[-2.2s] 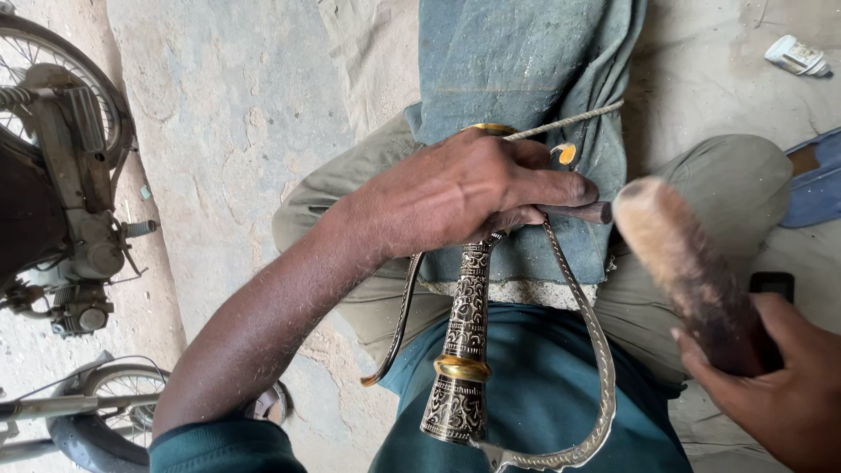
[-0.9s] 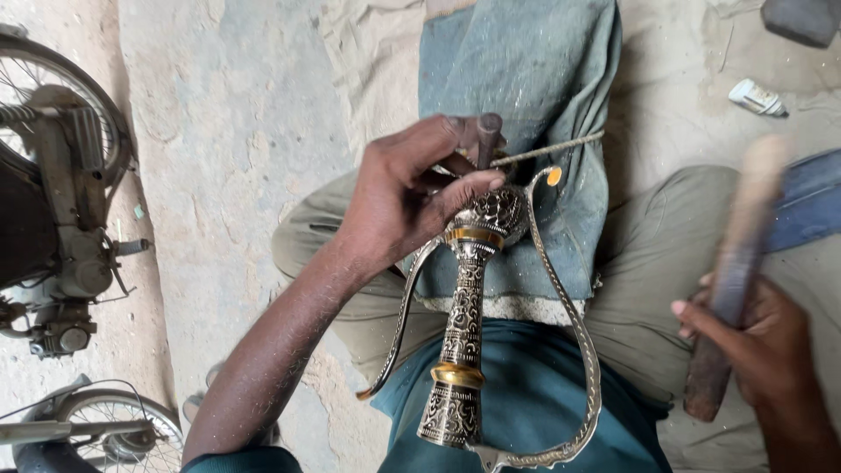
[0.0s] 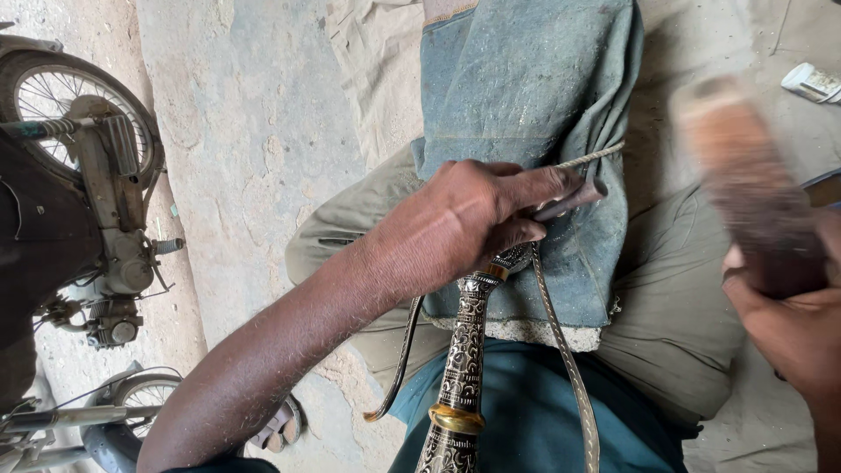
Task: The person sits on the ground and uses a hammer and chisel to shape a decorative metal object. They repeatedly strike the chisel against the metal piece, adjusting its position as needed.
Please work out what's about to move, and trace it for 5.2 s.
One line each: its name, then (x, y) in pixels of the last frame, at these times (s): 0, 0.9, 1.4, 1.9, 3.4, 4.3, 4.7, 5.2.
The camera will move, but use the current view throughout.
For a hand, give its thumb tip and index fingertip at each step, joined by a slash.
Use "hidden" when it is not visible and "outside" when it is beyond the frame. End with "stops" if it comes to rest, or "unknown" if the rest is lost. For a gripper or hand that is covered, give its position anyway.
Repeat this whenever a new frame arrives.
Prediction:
wooden mallet stick: (752, 191) (655, 264) (656, 256) (690, 261) (621, 282) (663, 235) (659, 295) (667, 239)
small steel chisel: (568, 202) (508, 284) (490, 285) (478, 292) (471, 297) (474, 275) (472, 262) (474, 262)
left hand: (548, 229)/(589, 178) (494, 300)/(522, 264) (476, 304)/(501, 268) (471, 305)/(492, 278) (460, 311)/(475, 284) (462, 298)/(475, 258) (463, 290)/(477, 250) (461, 285)/(473, 250)
right hand: (732, 265)/(744, 251) (676, 325)/(681, 304) (655, 315)/(651, 301) (649, 319)/(655, 308) (636, 323)/(643, 324) (646, 308)/(648, 294) (625, 296)/(639, 263) (631, 303)/(632, 273)

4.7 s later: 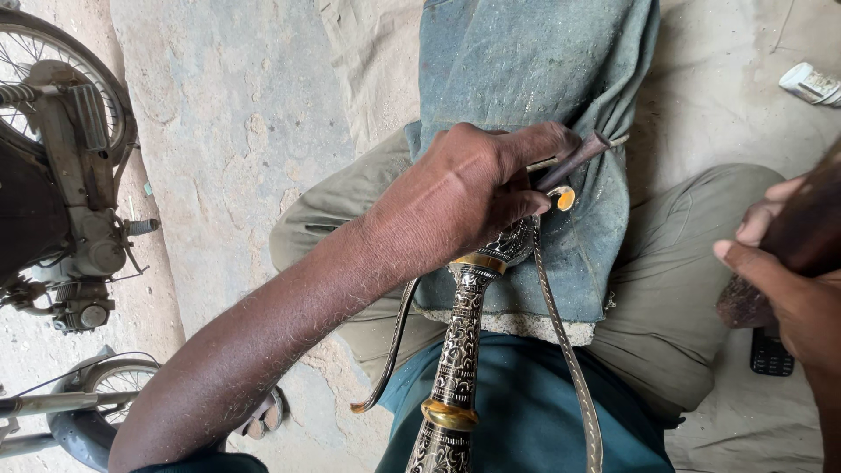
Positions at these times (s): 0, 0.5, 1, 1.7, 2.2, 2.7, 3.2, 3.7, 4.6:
wooden mallet stick: (795, 236) (791, 172) (751, 167) (779, 158) (699, 197) (785, 158) (779, 199) (538, 391) hidden
small steel chisel: (569, 163) (567, 166) (562, 165) (555, 167) (543, 170) (549, 169) (536, 173) (342, 199) (377, 197)
left hand: (547, 206)/(581, 142) (540, 202)/(569, 147) (537, 202)/(572, 141) (528, 206)/(561, 143) (523, 204)/(554, 139) (524, 204)/(564, 144) (513, 204)/(553, 143) (346, 230)/(357, 160) (368, 218)/(389, 165)
right hand: (736, 241)/(763, 196) (724, 257)/(729, 220) (728, 264)/(738, 223) (720, 253)/(741, 216) (724, 264)/(731, 242) (729, 267)/(744, 241) (715, 267)/(736, 228) (572, 374)/(592, 347) (416, 323)/(420, 288)

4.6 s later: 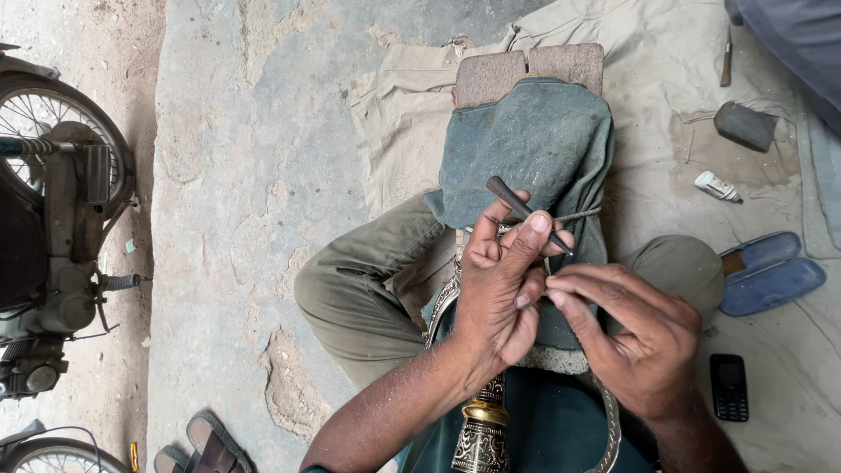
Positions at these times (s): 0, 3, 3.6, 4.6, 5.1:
wooden mallet stick: hidden hidden hidden (702, 255) (665, 213)
small steel chisel: (528, 214) (470, 262) hidden (535, 209) (547, 213)
left hand: (533, 223)/(530, 197) (472, 299)/(461, 281) (482, 244)/(480, 235) (533, 234)/(541, 193) (535, 240)/(554, 197)

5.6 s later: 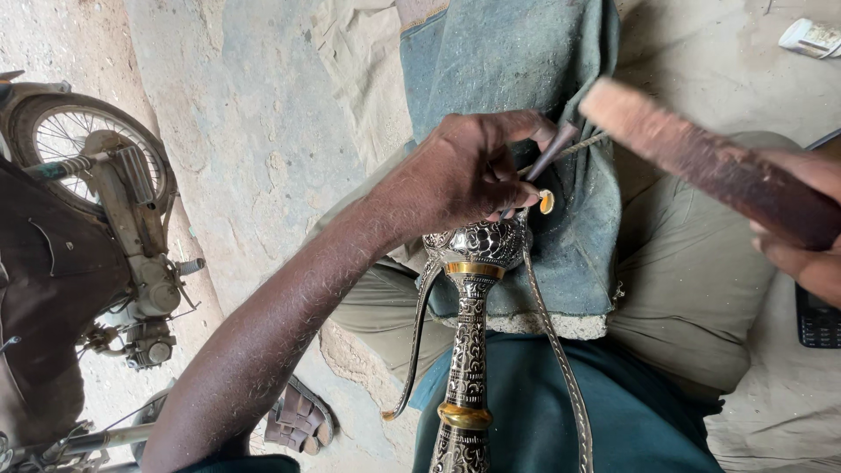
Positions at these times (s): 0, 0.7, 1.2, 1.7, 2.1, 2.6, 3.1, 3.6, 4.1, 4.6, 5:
wooden mallet stick: (716, 164) (789, 277) (725, 149) (719, 149) outside (762, 101) (812, 139) outside (811, 131) outside (705, 87)
small steel chisel: (545, 158) (540, 167) (555, 172) (560, 170) (559, 166) (557, 163) (557, 163) (561, 163) (535, 149) (499, 203) (499, 207)
left hand: (528, 196)/(552, 131) (532, 210)/(541, 161) (545, 212)/(566, 148) (547, 210)/(563, 144) (542, 206)/(565, 140) (542, 203)/(559, 137) (543, 204)/(559, 133) (545, 203)/(564, 135) (545, 199)/(551, 137) (524, 234)/(487, 226) (522, 231)/(489, 226)
right hand: (707, 210)/(736, 195) (736, 216)/(760, 186) (752, 253)/(753, 196) (761, 231)/(773, 182) (772, 210)/(790, 152) (767, 203)/(776, 144) (778, 201)/(772, 146) (748, 186)/(768, 182) (785, 233)/(800, 186) (776, 233)/(781, 214) (791, 173)/(795, 135)

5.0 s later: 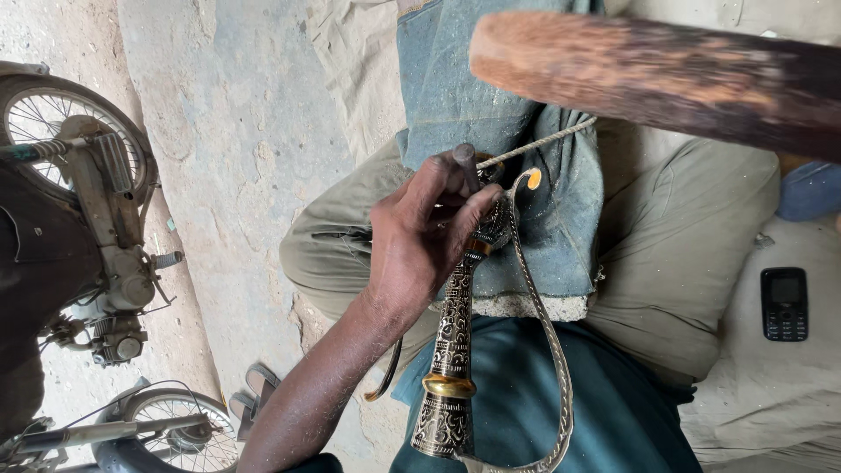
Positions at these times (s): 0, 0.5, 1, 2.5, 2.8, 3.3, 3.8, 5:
wooden mallet stick: (664, 76) (643, 129) (641, 64) (708, 126) (681, 173) (676, 180) (734, 139) (708, 153)
small steel chisel: (469, 172) (475, 171) (477, 160) (481, 188) (494, 185) (501, 190) (503, 187) (501, 201)
left hand: (491, 196)/(459, 191) (491, 195)/(466, 178) (494, 193)/(477, 149) (499, 223)/(475, 200) (501, 225)/(494, 176) (500, 228)/(504, 176) (502, 228)/(506, 167) (495, 232)/(508, 185)
right hand: (738, 156)/(742, 122) (755, 144)/(725, 77) (756, 181)/(731, 89) (771, 237)/(778, 198) (790, 241)/(796, 186) (783, 260)/(776, 198) (790, 250)/(786, 201) (745, 231)/(764, 233)

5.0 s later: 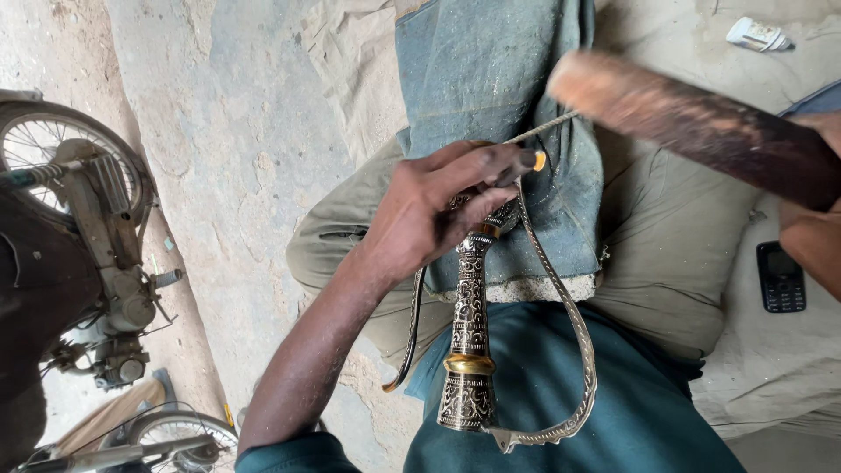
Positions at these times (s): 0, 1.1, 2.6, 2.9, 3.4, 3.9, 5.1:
wooden mallet stick: (696, 127) (709, 193) (695, 220) (747, 210) (745, 200) (713, 212) (776, 96)
small steel chisel: (513, 171) (528, 191) (532, 189) (535, 189) (536, 192) (532, 198) (514, 131)
left hand: (508, 202)/(518, 155) (516, 218)/(535, 174) (519, 216)/(543, 165) (520, 217)/(543, 168) (520, 216)/(545, 169) (517, 218)/(540, 176) (503, 170)/(525, 106)
right hand: (737, 198)/(755, 198) (704, 262)/(735, 268) (708, 283)/(739, 260) (714, 279)/(745, 264) (722, 270)/(751, 258) (719, 269)/(749, 253) (792, 185)/(801, 173)

